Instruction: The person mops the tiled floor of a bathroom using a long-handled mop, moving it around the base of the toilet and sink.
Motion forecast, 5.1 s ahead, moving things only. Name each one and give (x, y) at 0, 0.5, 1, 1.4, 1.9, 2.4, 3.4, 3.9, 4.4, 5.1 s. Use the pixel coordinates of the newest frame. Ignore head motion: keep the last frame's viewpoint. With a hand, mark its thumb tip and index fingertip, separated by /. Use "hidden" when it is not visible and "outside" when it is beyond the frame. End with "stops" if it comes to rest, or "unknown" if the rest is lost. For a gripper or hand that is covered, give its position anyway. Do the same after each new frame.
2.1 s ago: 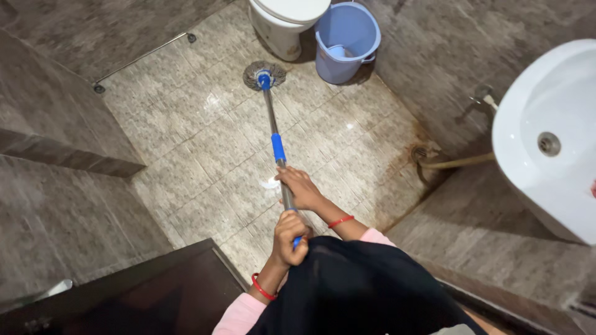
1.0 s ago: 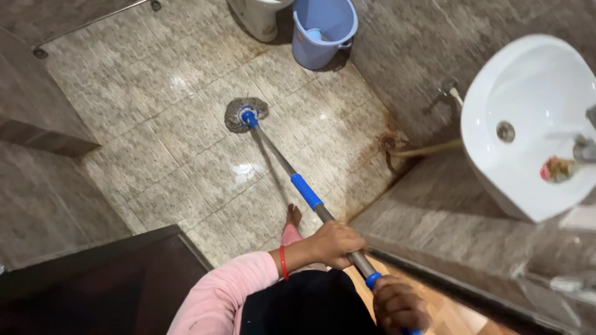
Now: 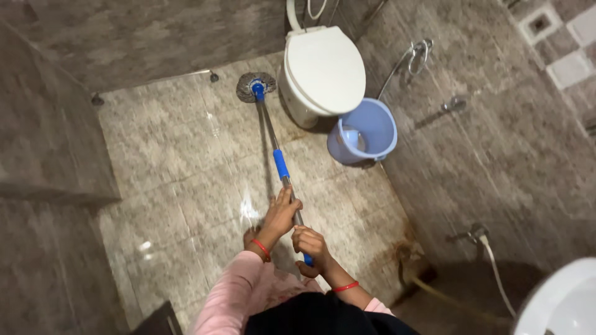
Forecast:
long-handled mop with blue grips: (280, 164) (270, 128) (294, 193) (320, 296) (319, 298) (281, 198) outside outside (258, 323) outside
left hand: (293, 212)/(298, 207) (289, 180)/(291, 171) (315, 247)/(314, 238) outside outside (303, 253)/(306, 246) outside outside outside outside
right hand: (298, 264)/(301, 253) (288, 209)/(290, 202) (326, 294)/(331, 290) outside outside (319, 302)/(318, 295) outside outside outside outside

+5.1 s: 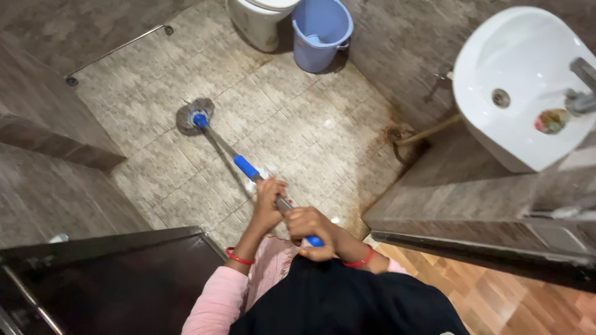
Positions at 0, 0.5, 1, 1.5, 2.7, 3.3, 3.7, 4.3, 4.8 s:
long-handled mop with blue grips: (246, 167) (349, 244) (327, 226) (277, 171) (325, 241) (313, 207) (283, 196) (356, 270) outside
left hand: (289, 201)/(282, 195) (397, 290)/(405, 270) (378, 289)/(374, 274) (320, 225)/(318, 216) (358, 306)/(355, 287) (343, 261)/(336, 254) (306, 249)/(302, 243) (393, 318)/(380, 307) outside
right hand: (304, 254)/(305, 242) outside outside (356, 290)/(345, 280) outside outside/(380, 324) (326, 316)/(331, 308) outside outside

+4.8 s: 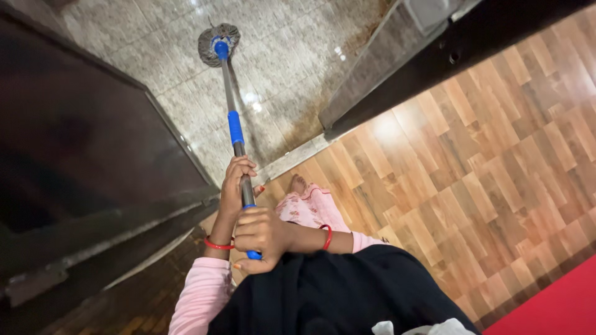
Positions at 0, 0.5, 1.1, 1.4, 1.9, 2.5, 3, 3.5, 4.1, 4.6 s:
long-handled mop with blue grips: (236, 128) (236, 192) (225, 113) (222, 71) (231, 75) (261, 141) (314, 181) (305, 183) (245, 109) (269, 137)
left hand: (267, 184)/(253, 174) (273, 265)/(267, 245) (268, 191)/(265, 186) (258, 153)/(259, 137) (281, 148)/(276, 140) (326, 202)/(323, 196) (390, 241)/(390, 232) (371, 268)/(367, 252) (278, 171)/(276, 163) (312, 193)/(306, 187)
right hand: (238, 267)/(248, 248) outside (257, 252)/(265, 226) (247, 182)/(250, 168) (267, 174)/(273, 167) (321, 248)/(327, 240) (406, 306)/(404, 292) outside/(383, 313) (260, 208)/(260, 194) (294, 246)/(300, 231)

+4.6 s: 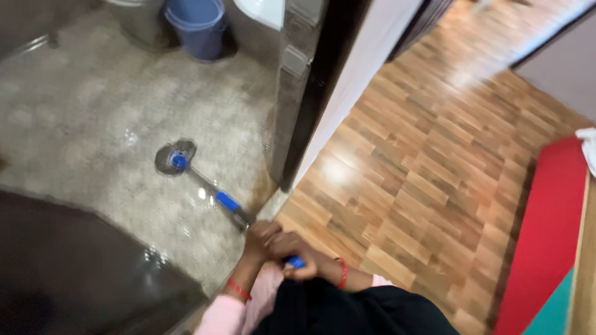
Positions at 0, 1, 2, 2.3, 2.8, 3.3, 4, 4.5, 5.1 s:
long-handled mop with blue grips: (227, 202) (241, 223) (128, 204) (197, 235) (278, 244) (192, 189) (157, 167) (217, 230) (221, 239)
left hand: (286, 235)/(278, 233) (335, 238)/(327, 235) (210, 224)/(203, 225) (294, 253)/(285, 248) (387, 296)/(382, 278) (274, 233)/(269, 224) (212, 209)/(206, 198) (249, 284)/(239, 272) outside
right hand: (285, 275)/(285, 264) (356, 280)/(347, 270) (204, 268)/(201, 256) (295, 304)/(296, 289) (421, 303)/(427, 300) (265, 257)/(270, 247) (213, 239)/(211, 231) (280, 325)/(257, 329) (241, 328)/(222, 305)

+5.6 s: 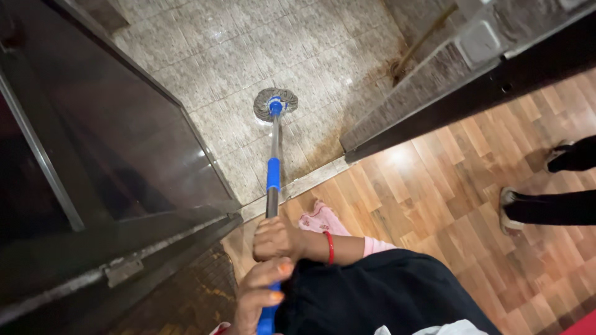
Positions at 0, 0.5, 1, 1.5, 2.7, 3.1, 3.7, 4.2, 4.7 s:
long-handled mop with blue grips: (273, 174) (271, 90) (276, 62) (288, 166) (324, 55) (325, 91) (318, 199) (299, 187) (308, 91)
left hand: (279, 333)/(278, 294) (278, 187)/(276, 175) (278, 141)/(270, 139) (257, 311)/(270, 286) (302, 129)/(308, 123) (297, 176)/(298, 169) outside outside (287, 199)/(280, 187)
right hand: (262, 267)/(268, 256) (266, 169)/(266, 161) (263, 139)/(265, 129) (255, 245)/(257, 230) (297, 117)/(299, 113) (288, 152)/(297, 149) (268, 284)/(275, 265) (271, 302)/(272, 286) (290, 165)/(291, 161)

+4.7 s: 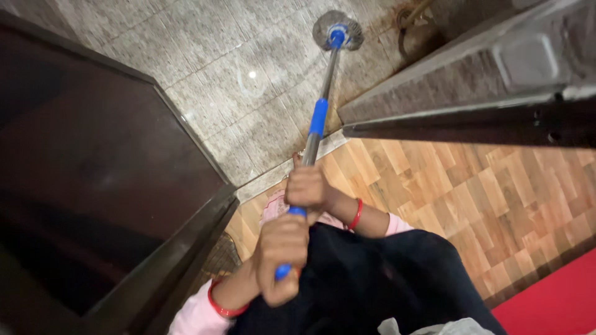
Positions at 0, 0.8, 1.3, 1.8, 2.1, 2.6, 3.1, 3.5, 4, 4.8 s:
long-handled mop with blue grips: (319, 118) (323, 193) (303, 325) outside (395, 325) (460, 311) (445, 315) (378, 313) (390, 315) (417, 283)
left hand: (295, 282)/(286, 265) outside outside outside outside outside outside outside outside outside
right hand: (294, 212)/(293, 199) (311, 262)/(300, 225) outside outside outside outside outside outside outside (432, 331)/(425, 329)

